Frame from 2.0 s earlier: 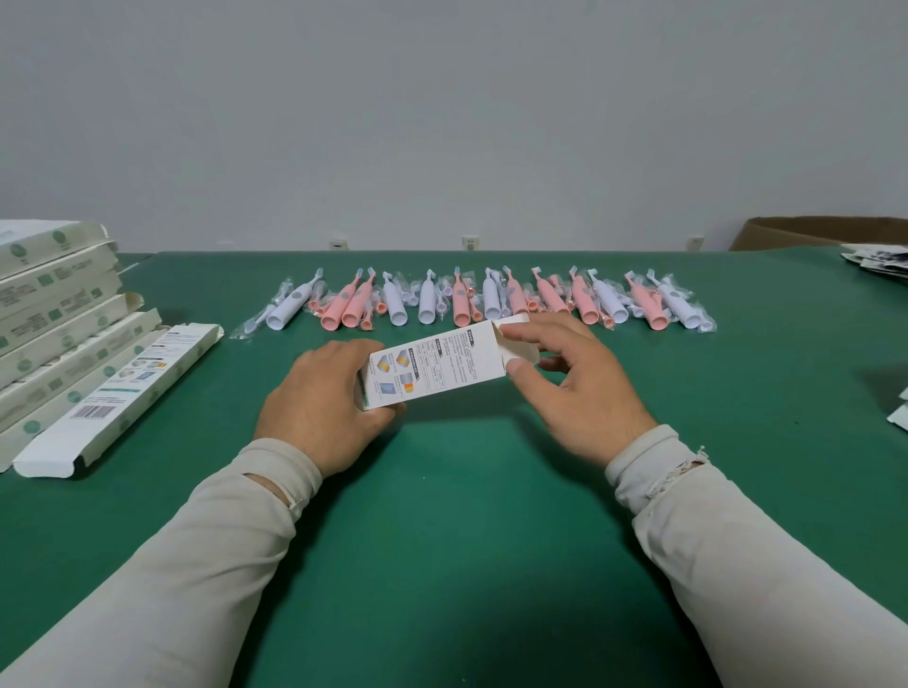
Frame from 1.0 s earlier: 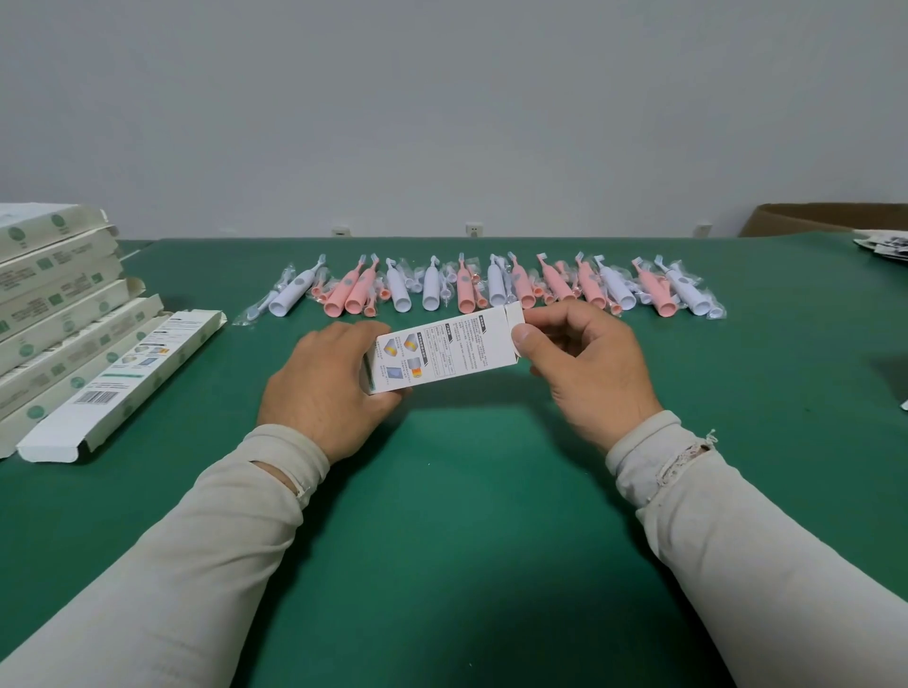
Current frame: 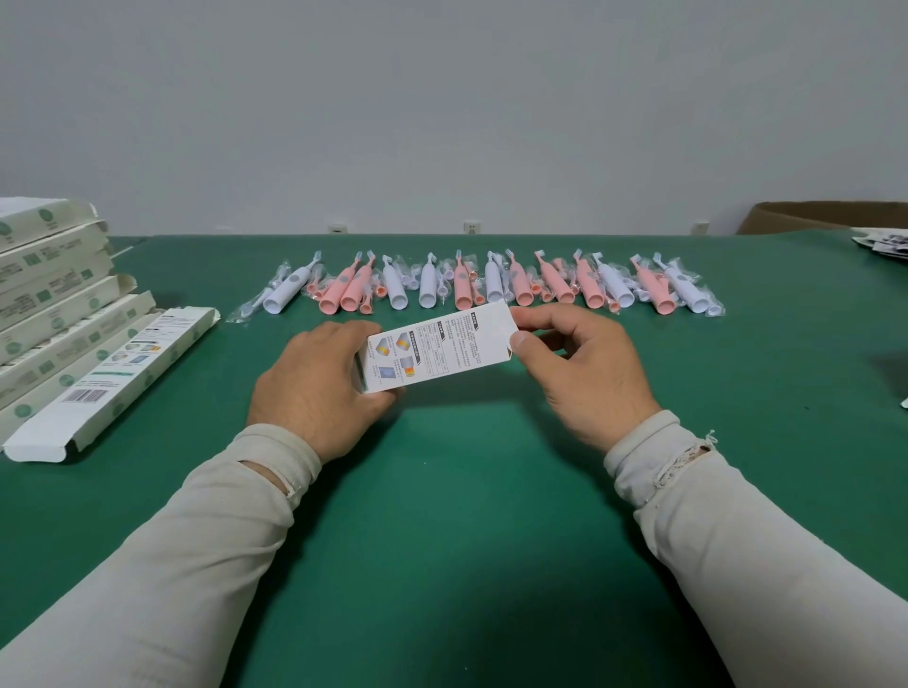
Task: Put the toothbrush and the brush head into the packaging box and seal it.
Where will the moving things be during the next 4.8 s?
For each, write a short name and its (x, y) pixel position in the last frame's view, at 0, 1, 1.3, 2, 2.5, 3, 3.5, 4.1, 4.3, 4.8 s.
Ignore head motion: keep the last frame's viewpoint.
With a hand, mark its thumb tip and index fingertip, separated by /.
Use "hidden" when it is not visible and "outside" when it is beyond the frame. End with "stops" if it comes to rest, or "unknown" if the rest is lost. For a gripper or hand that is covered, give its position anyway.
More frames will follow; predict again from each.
white printed toothbrush box: (431, 349) (460, 335) (541, 320) (866, 303) outside outside hidden hidden hidden hidden
white printed toothbrush box: (122, 374) (122, 374) (122, 374) (122, 374) (122, 374) (122, 374) (122, 374) (109, 364) (124, 360) (461, 350)
left hand: (394, 381)/(382, 334) (404, 398)/(391, 326) (485, 408)/(470, 333) (706, 394)/(691, 335) (634, 421)/(646, 420) (634, 427)/(645, 427) (422, 442)/(407, 422) (154, 406)/(79, 398) (127, 407)/(75, 388) (403, 416)/(393, 353)
right hand: (514, 331)/(504, 316) (538, 322)/(544, 293) (478, 359)/(474, 363) (763, 348)/(749, 353) outside outside (433, 367)/(437, 373) (411, 407)/(415, 424) (419, 403)/(421, 420) (542, 294)/(532, 310)

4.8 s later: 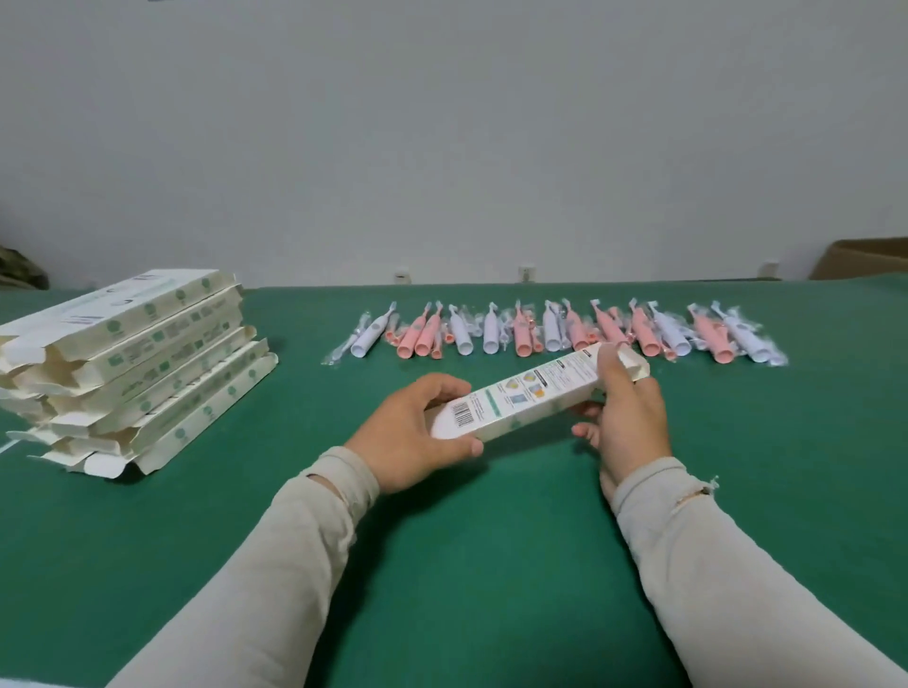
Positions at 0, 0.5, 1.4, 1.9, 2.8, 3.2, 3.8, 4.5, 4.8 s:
white printed toothbrush box: (532, 394) (468, 375) (457, 388) (458, 391) (485, 509) (525, 502) (523, 499) (509, 489) (495, 430)
left hand: (480, 449)/(471, 394) (391, 349)/(402, 337) (366, 350)/(389, 347) (369, 335)/(387, 339) (482, 403)/(470, 393) (476, 402)/(487, 395) (501, 388)/(511, 386) (502, 377)/(515, 371) (511, 375)/(485, 357)
right hand: (602, 347)/(593, 360) (559, 374)/(550, 389) (523, 393)/(520, 396) (540, 368)/(524, 409) (486, 402)/(484, 386) (511, 403)/(498, 379) (522, 397)/(521, 373) (530, 395)/(519, 388) (553, 371)/(553, 366)

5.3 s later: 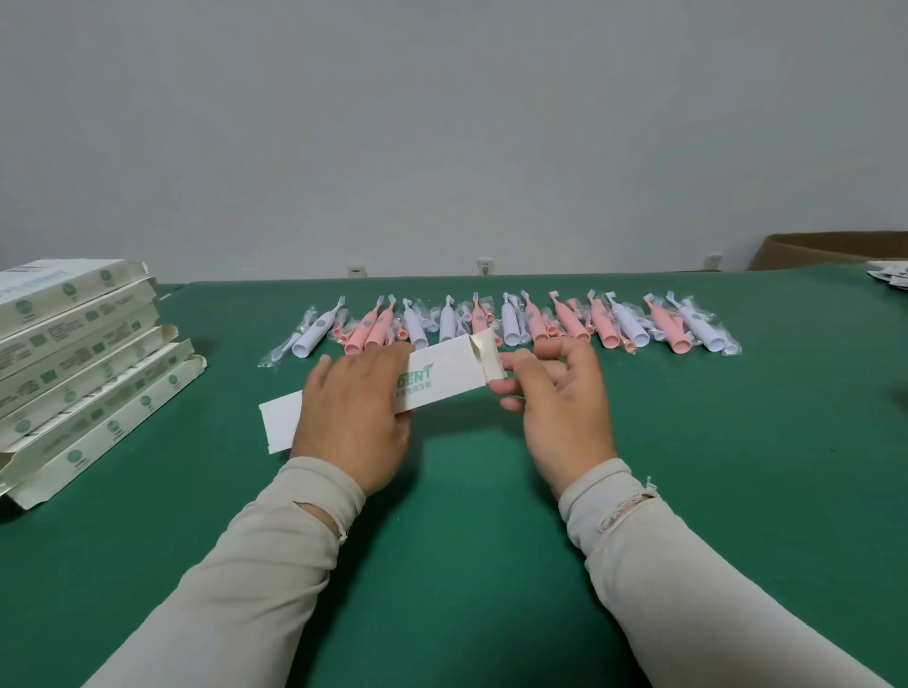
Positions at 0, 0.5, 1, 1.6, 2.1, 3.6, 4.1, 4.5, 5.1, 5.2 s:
white printed toothbrush box: (390, 387) (395, 389) (390, 393) (398, 350) (488, 325) (490, 337) (487, 327) (412, 352) (402, 330) (421, 348)
white electric toothbrush: (701, 328) (701, 328) (701, 328) (701, 328) (706, 317) (697, 310) (735, 370) (474, 444) (572, 300) (626, 307)
left hand: (403, 405)/(410, 354) (414, 407)/(423, 350) (421, 404)/(429, 341) (476, 391)/(451, 338) (494, 396)/(462, 356) (505, 398)/(474, 357) (497, 389)/(464, 364) (427, 413)/(389, 390) (383, 394)/(360, 357) (382, 412)/(368, 370)
right hand: (516, 352)/(524, 347) (506, 363)/(501, 346) (498, 374)/(490, 366) (485, 387)/(465, 393) (707, 332)/(716, 323) (697, 304)/(707, 313) (733, 380)/(755, 383) (482, 449)/(496, 431) (579, 323)/(574, 336) (623, 314)/(603, 321)

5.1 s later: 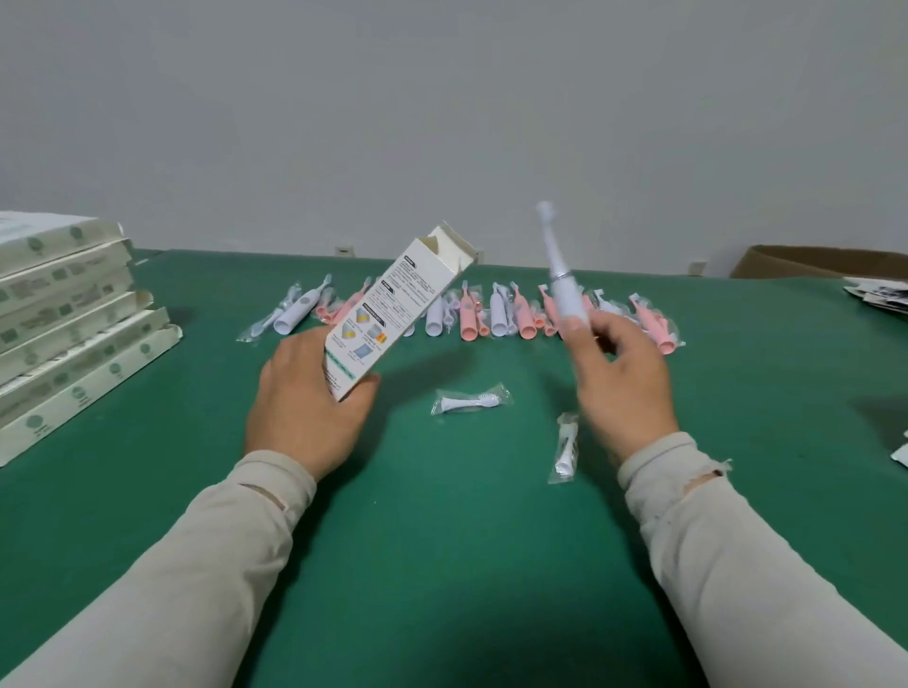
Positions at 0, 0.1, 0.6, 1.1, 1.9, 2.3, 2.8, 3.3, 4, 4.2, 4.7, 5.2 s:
white printed toothbrush box: (390, 312) (409, 331) (446, 377) (436, 365) (446, 388) (445, 389) (449, 388) (425, 376) (432, 376) (425, 367) stops
white electric toothbrush: (566, 291) (619, 302) (582, 330) (590, 335) (622, 319) (629, 342) (614, 335) (537, 360) hidden hidden hidden hidden
white brush head in clear wrapper: (566, 448) (566, 448) (566, 448) (566, 448) (566, 448) (566, 448) (566, 448) (566, 448) (566, 448) (566, 448) (583, 470) (571, 429)
left hand: (367, 376)/(346, 337) (365, 394)/(353, 351) (383, 416)/(387, 351) (425, 408)/(401, 365) (408, 417)/(392, 364) (415, 424)/(392, 371) (420, 423)/(401, 372) (400, 404)/(371, 371) (403, 407)/(377, 370) (386, 408)/(374, 361) (378, 409)/(370, 366) (378, 406)/(370, 364)
right hand: (569, 316)/(563, 328) (614, 310)/(594, 315) (521, 369)/(538, 364) (507, 360)/(518, 367) (557, 332)/(540, 346) (616, 307)/(569, 341) (569, 313)/(513, 356) (541, 348)/(531, 355) (505, 378)/(494, 377) (528, 372)/(516, 356) (557, 441)/(556, 412) (561, 389)/(553, 395)

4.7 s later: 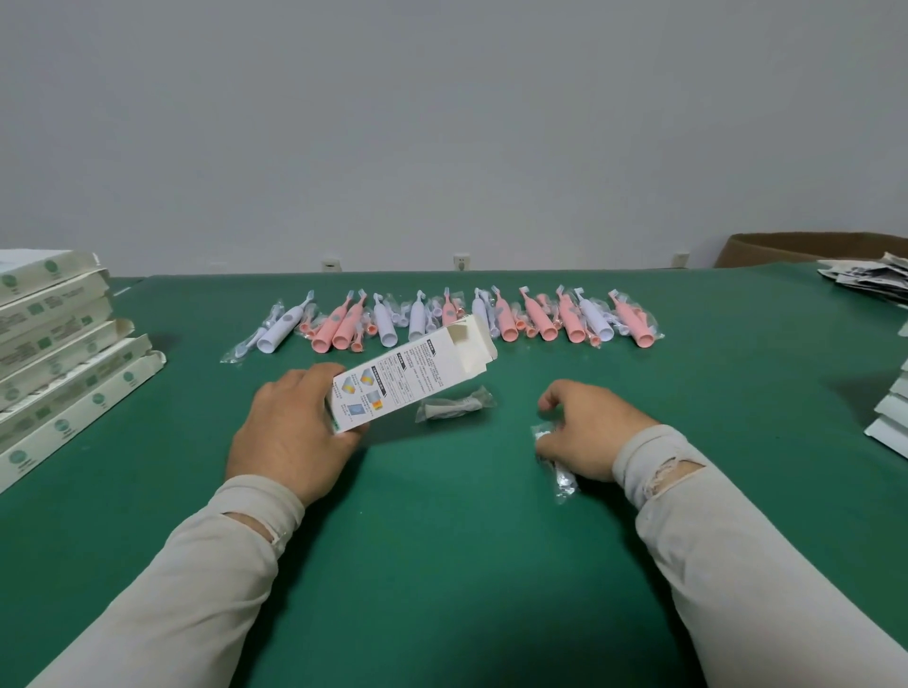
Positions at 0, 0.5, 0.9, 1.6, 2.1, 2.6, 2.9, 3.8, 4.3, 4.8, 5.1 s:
white printed toothbrush box: (402, 376) (401, 376) (410, 382) (415, 387) (382, 365) (404, 377) (408, 381) (421, 392) (415, 390) (416, 385) (416, 379)
white brush head in clear wrapper: (558, 465) (540, 426) (519, 336) hidden hidden hidden hidden hidden hidden hidden hidden
white brush head in clear wrapper: (455, 406) (455, 406) (455, 406) (455, 406) (467, 420) (495, 326) (489, 360) hidden hidden hidden hidden
left hand: (359, 420)/(349, 378) (358, 417)/(349, 376) (363, 417)/(357, 376) (370, 420)/(365, 376) (339, 411)/(330, 377) (352, 415)/(349, 373) (358, 419)/(354, 377) (365, 424)/(364, 370) (369, 424)/(365, 380) (378, 424)/(372, 376) (376, 419)/(369, 376)
right hand: (537, 439)/(536, 410) (537, 388)/(529, 394) (551, 321)/(554, 300) (473, 361)/(442, 353) (475, 415)/(485, 422) (501, 343)/(501, 356) (495, 371)/(495, 370) (492, 369)/(486, 368) (496, 390)/(477, 341) (482, 365)/(466, 341) (502, 345)/(504, 323)

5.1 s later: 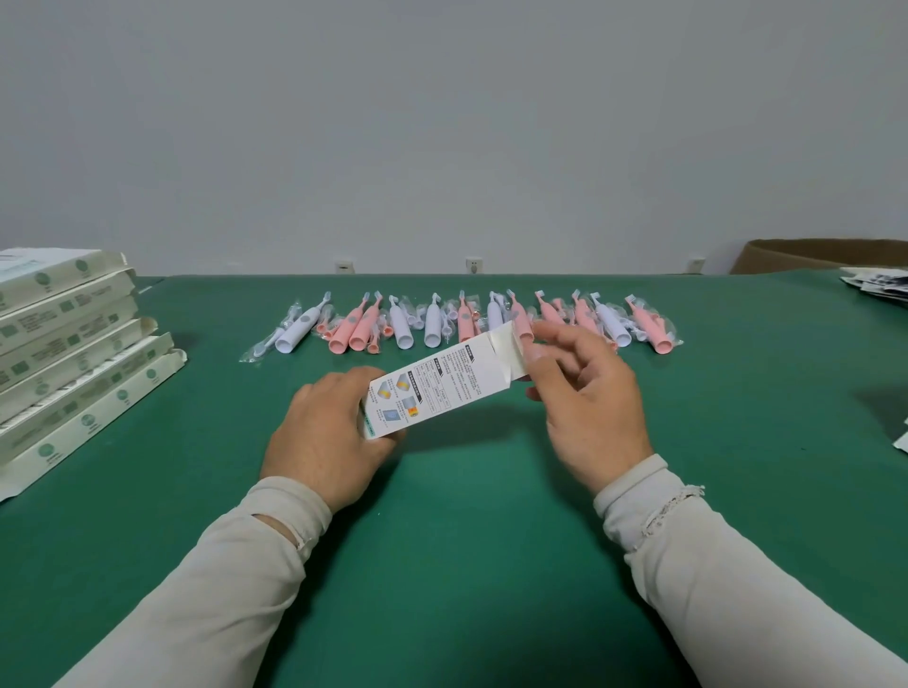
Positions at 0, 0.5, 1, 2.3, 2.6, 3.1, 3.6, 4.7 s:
white printed toothbrush box: (437, 383) (438, 390) (479, 375) outside outside hidden hidden hidden
white printed toothbrush box: (43, 272) (43, 272) (43, 272) (43, 272) (43, 272) (43, 272) outside (467, 307)
left hand: (395, 422)/(389, 378) (395, 425)/(391, 381) (430, 445)/(412, 375) (503, 461)/(509, 464) (456, 433)/(453, 442) (180, 379)/(163, 350) outside (443, 423)/(447, 400)
right hand: (524, 350)/(526, 328) (514, 366)/(511, 368) (531, 358)/(552, 345) outside (505, 406)/(511, 410) (426, 438)/(425, 449) (420, 439)/(418, 454) (472, 370)/(462, 359)

